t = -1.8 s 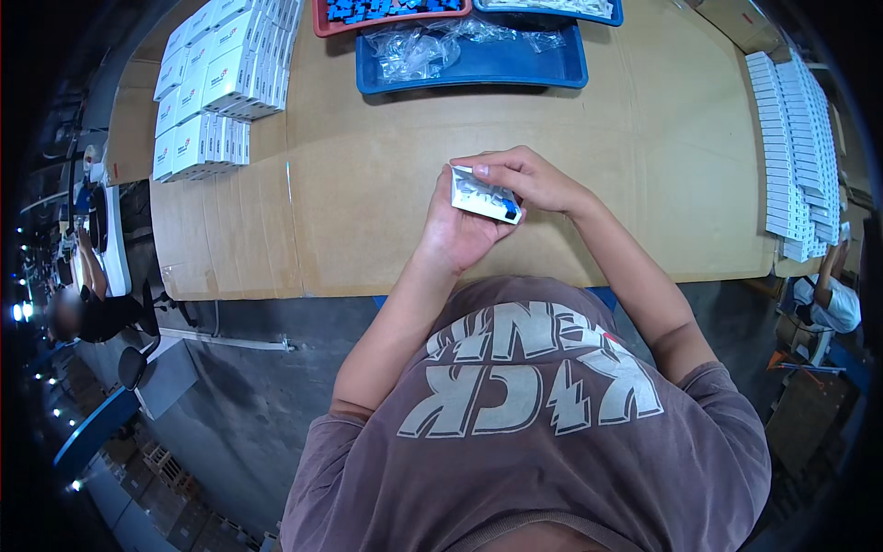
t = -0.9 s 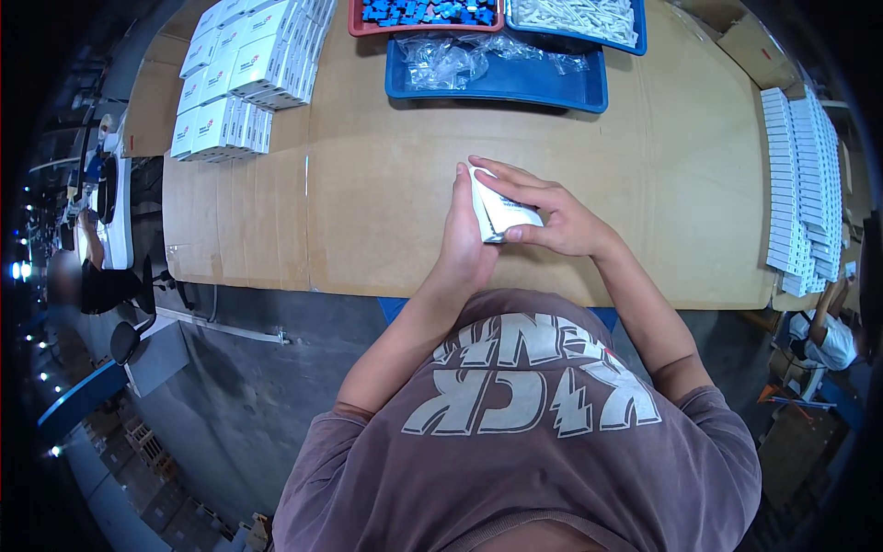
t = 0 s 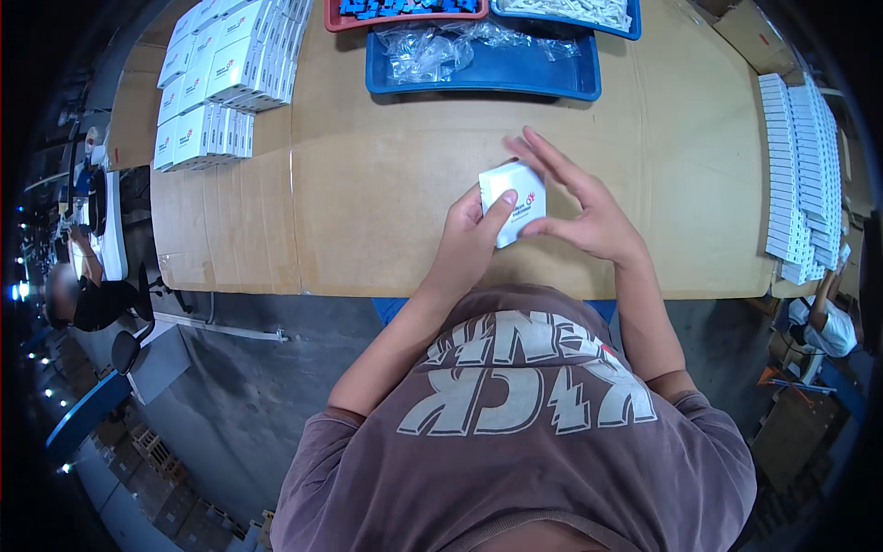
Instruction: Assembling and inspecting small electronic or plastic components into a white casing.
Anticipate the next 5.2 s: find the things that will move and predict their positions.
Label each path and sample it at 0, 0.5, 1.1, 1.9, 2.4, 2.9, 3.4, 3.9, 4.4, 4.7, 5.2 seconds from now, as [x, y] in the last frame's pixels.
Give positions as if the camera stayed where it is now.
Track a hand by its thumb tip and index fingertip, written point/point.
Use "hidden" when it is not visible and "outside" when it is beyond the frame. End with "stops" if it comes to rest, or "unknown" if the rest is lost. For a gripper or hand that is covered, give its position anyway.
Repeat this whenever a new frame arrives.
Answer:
white plastic casing with logo: [513, 201] [527, 201] [526, 206] [524, 180] [516, 187] [516, 189] [507, 200] [505, 184] [520, 164] [509, 182] [506, 186]
left hand: [510, 193]/[523, 181] [518, 222]/[520, 187] [528, 231]/[531, 181] [511, 198]/[500, 149] [511, 216]/[498, 170] [514, 218]/[503, 168] [513, 214]/[509, 178] [511, 211]/[497, 174] [518, 186]/[489, 142] [500, 207]/[488, 170] [490, 211]/[495, 183]
right hand: [527, 234]/[523, 132] [559, 193]/[541, 168] [560, 206]/[541, 179] [530, 190]/[531, 127] [535, 214]/[539, 166] [536, 206]/[538, 172] [532, 216]/[529, 164] [541, 201]/[543, 164] [532, 192]/[534, 160] [534, 206]/[534, 172] [529, 207]/[527, 182]

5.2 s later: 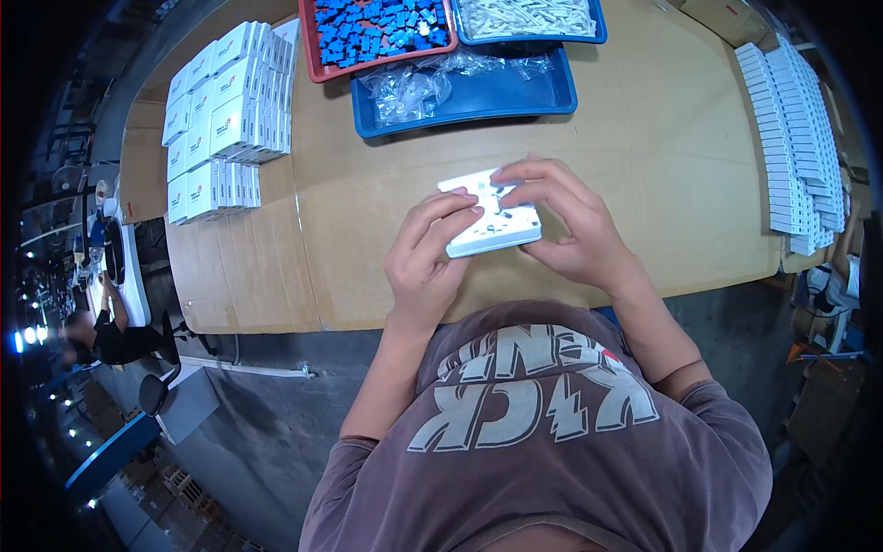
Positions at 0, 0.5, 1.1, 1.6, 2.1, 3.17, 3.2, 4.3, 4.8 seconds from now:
white plastic casing with logo: [491, 214] [485, 219] [486, 201] [487, 215] [502, 203] [497, 196] [501, 199] [791, 224] [810, 207]
left hand: [481, 238]/[480, 213] [477, 244]/[476, 230] [474, 213]/[463, 189] [489, 232]/[480, 185] [498, 225]/[486, 199] [502, 212]/[474, 186] [509, 218]/[482, 189] [530, 232]/[537, 212] [525, 234]/[530, 215]
right hand: [517, 230]/[509, 207] [513, 248]/[514, 241] [504, 219]/[501, 178] [507, 213]/[503, 177] [520, 226]/[519, 193] [479, 252]/[517, 150] [475, 261]/[517, 149] [791, 231]/[792, 229] [810, 197]/[812, 201]

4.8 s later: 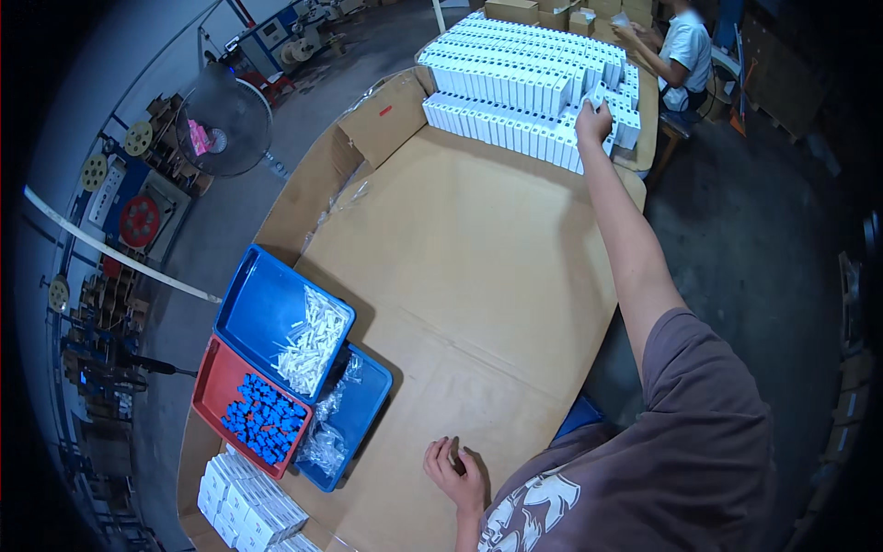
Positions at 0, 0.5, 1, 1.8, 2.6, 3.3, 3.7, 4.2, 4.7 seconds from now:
white plastic casing with logo: [596, 103] [579, 113] hidden hidden hidden hidden hidden hidden hidden
white plastic casing with logo: hidden hidden hidden hidden hidden hidden hidden [176, 462] [321, 526]
left hand: [464, 453]/[452, 443] [469, 451]/[458, 441] [465, 448]/[453, 441] [407, 529]/[396, 527] outside outside outside outside outside
right hand: [585, 100]/[591, 97] [564, 118]/[573, 108] [557, 167]/[554, 148] [441, 417]/[433, 418] [178, 443]/[191, 438] [217, 446]/[219, 440] [217, 447]/[214, 441] [171, 460]/[148, 445] [330, 530]/[276, 501]

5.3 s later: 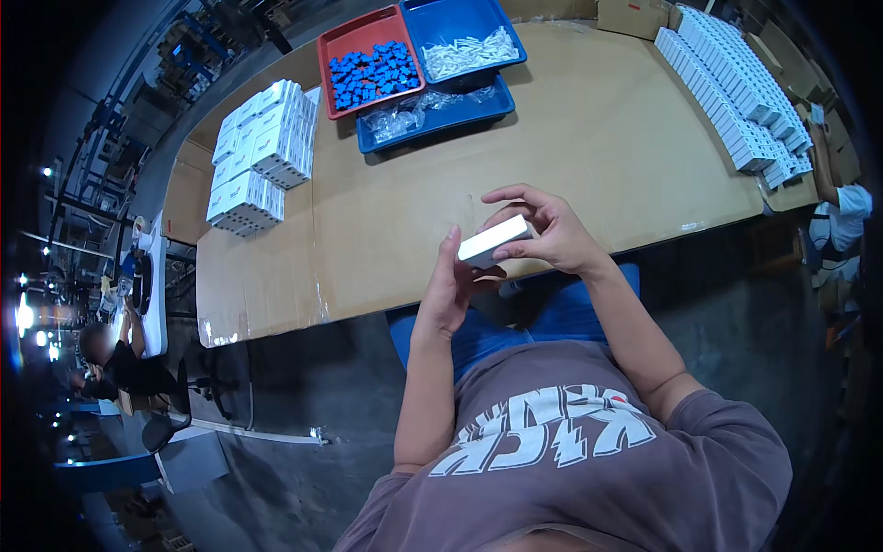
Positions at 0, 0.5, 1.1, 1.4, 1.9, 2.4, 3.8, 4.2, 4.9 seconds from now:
white plastic casing with logo: [495, 241] [491, 237] [484, 209] [483, 212] [488, 214] [485, 214] [464, 221] stops
left hand: [446, 229]/[490, 240] [477, 235]/[506, 227] [468, 197]/[494, 201] [468, 204]/[494, 205] [476, 208]/[499, 209] [474, 206]/[499, 215] [456, 212]/[443, 194] stops
right hand: [498, 258]/[486, 200] [495, 244]/[485, 206] [480, 231]/[478, 186] [482, 236]/[477, 190] [493, 241]/[484, 192] [497, 236]/[485, 193] [476, 240]/[468, 212] stops

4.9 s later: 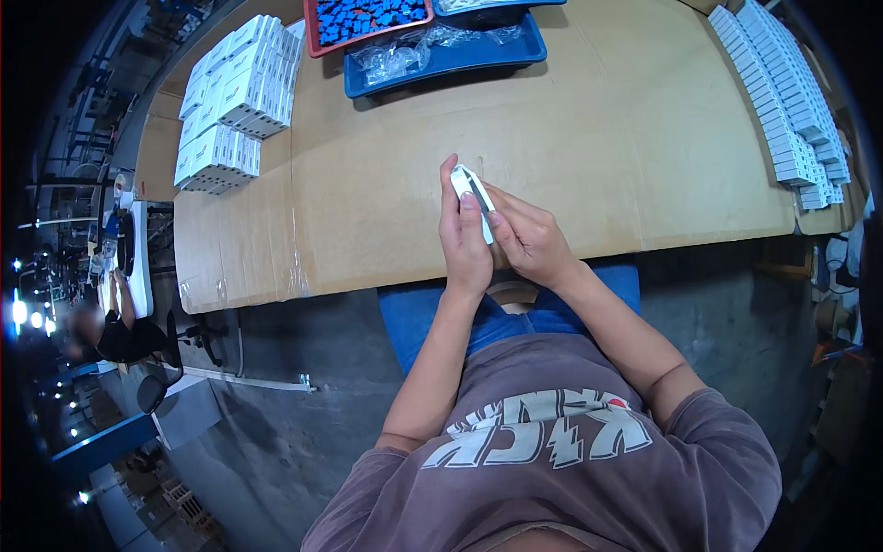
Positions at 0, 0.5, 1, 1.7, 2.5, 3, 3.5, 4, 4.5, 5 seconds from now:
white plastic casing with logo: [473, 199] [479, 198] [469, 208] [467, 222] [457, 201] [493, 217] [499, 220] [489, 199] [476, 200] [474, 204]
left hand: [462, 194]/[456, 159] [483, 209]/[454, 155] [492, 221]/[454, 169] [461, 236]/[456, 186] [459, 226]/[430, 164] [456, 192]/[499, 185] [462, 196]/[504, 190] [511, 207]/[459, 166] [469, 197]/[478, 182] [467, 201]/[488, 197]
right hand: [491, 217]/[480, 184] [506, 176]/[478, 193] [474, 212]/[471, 189] [480, 222]/[464, 195] [495, 203]/[472, 185] [486, 249]/[487, 171] [494, 263]/[493, 187] [527, 203]/[498, 166] [499, 227]/[489, 190] [501, 225]/[490, 197]

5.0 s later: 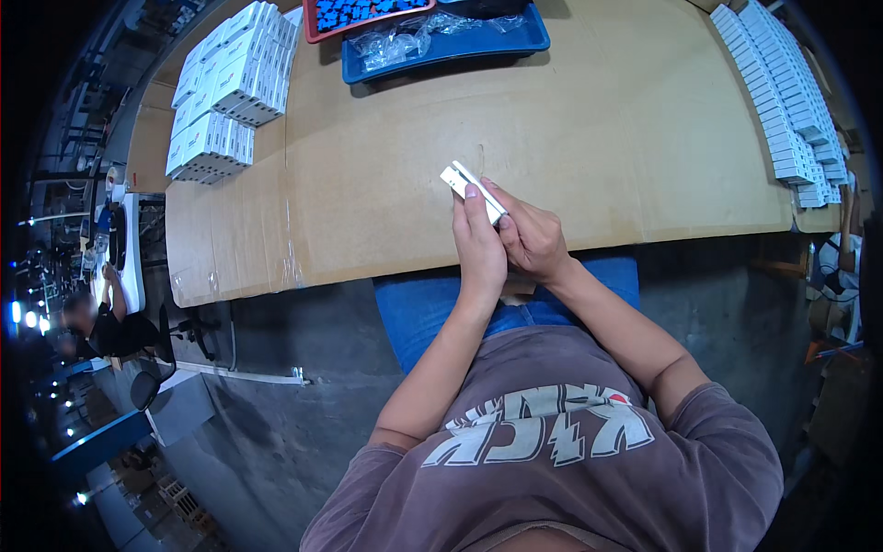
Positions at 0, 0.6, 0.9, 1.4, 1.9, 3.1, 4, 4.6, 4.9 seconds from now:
white plastic casing with logo: [475, 192] [466, 188] [489, 189] [475, 189] [479, 192] [497, 210] [476, 214] [470, 185] [484, 200]
left hand: [468, 188]/[489, 185] [468, 193]/[432, 152] [521, 232]/[460, 147] [453, 187]/[464, 154] [457, 196]/[471, 157] [486, 234]/[487, 170] [477, 229]/[465, 175] [479, 226]/[450, 163] [441, 189]/[477, 170]
right hand: [503, 214]/[492, 185] [504, 209]/[486, 176] [504, 183]/[485, 179] [478, 221]/[487, 174] [487, 223]/[490, 181] [511, 185]/[479, 199] [486, 213]/[471, 191] [494, 205]/[477, 176] [492, 245]/[485, 178]

